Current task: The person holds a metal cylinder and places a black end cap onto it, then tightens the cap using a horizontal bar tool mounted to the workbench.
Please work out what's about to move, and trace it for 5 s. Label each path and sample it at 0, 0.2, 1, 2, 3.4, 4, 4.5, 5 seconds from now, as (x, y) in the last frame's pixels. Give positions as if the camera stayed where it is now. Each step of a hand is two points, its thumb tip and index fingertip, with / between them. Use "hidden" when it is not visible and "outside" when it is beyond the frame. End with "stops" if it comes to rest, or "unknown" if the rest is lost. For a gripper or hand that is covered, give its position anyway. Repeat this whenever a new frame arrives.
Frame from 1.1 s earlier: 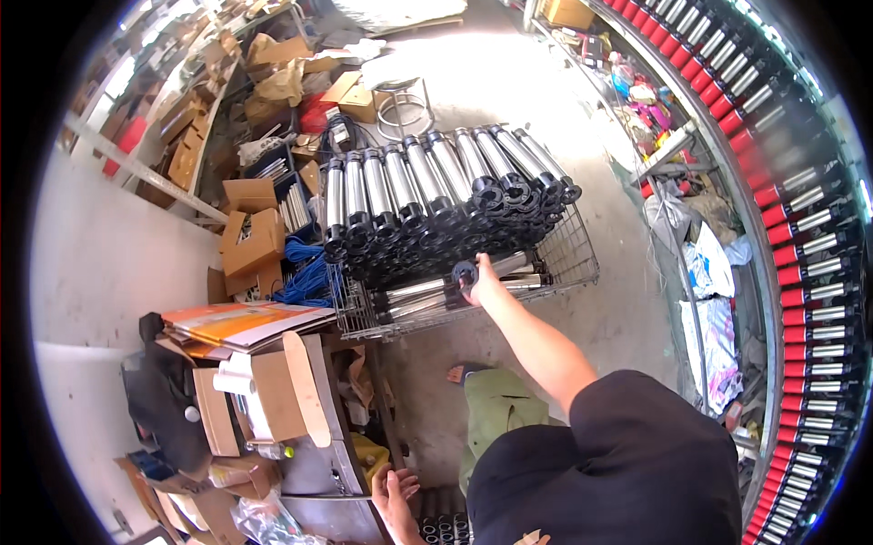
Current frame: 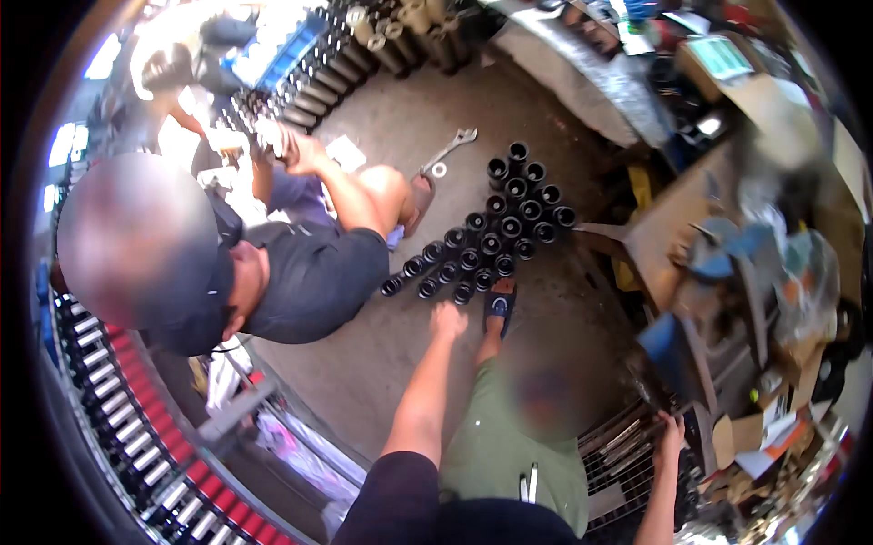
steel cylinder with black end caps: hidden (456, 291) hidden (827, 405) (809, 388) (835, 411) stops
long dark metal bar: (645, 394) (636, 387) outside hidden hidden (828, 262) hidden hidden
left hand: (466, 316)/(448, 307) (474, 297)/(457, 287) (747, 538)/(778, 533) (801, 425)/(838, 357) (826, 388)/(833, 340) (532, 290)/(448, 182) unknown
right hand: (664, 414)/(667, 407) (672, 405)/(673, 407) (651, 443)/(637, 451) (683, 514)/(677, 520) (730, 530)/(722, 531) (636, 391)/(637, 357) unknown

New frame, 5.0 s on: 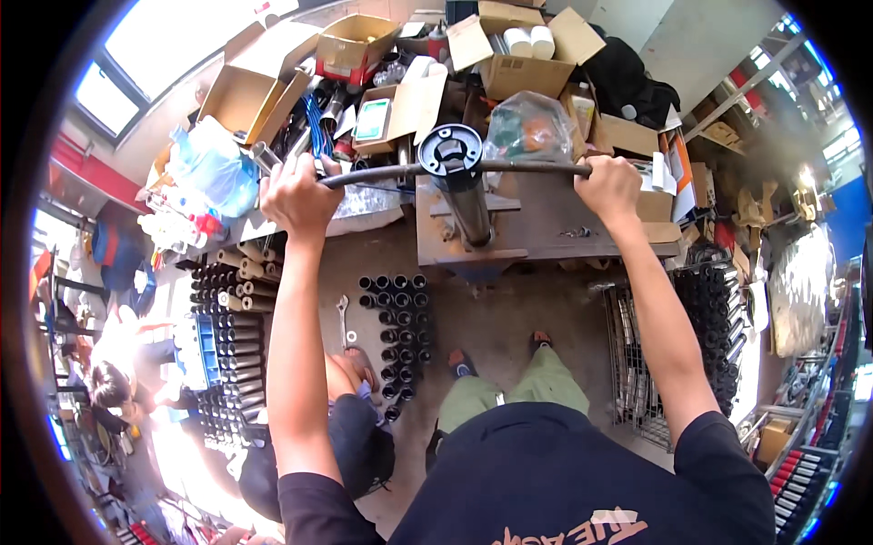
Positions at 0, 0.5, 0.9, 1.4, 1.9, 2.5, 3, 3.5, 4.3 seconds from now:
steel cylinder with black end caps: (464, 191) (464, 191) (427, 203) (479, 259) (557, 279) (565, 227) (571, 233) (545, 255) (460, 188)
long dark metal bar: (450, 168) (478, 173) (626, 180) (767, 224) (638, 227) (631, 235) (631, 241) (645, 251) (692, 193)
left hand: (322, 157)/(311, 175) (322, 132)/(308, 134) (415, 220)/(413, 175) (468, 302)/(434, 279) (504, 269)/(561, 272) (512, 227)/(570, 236) (512, 224)/(577, 227) (497, 234)/(549, 238) (437, 178)/(461, 172)
right hand: (583, 167)/(585, 162) (571, 202)/(579, 215) (629, 177)/(628, 178) (614, 293)/(615, 305) (565, 268)/(565, 273) (589, 346)/(595, 346) (564, 300)/(572, 285) (573, 284)/(577, 300) (621, 259)/(630, 266)

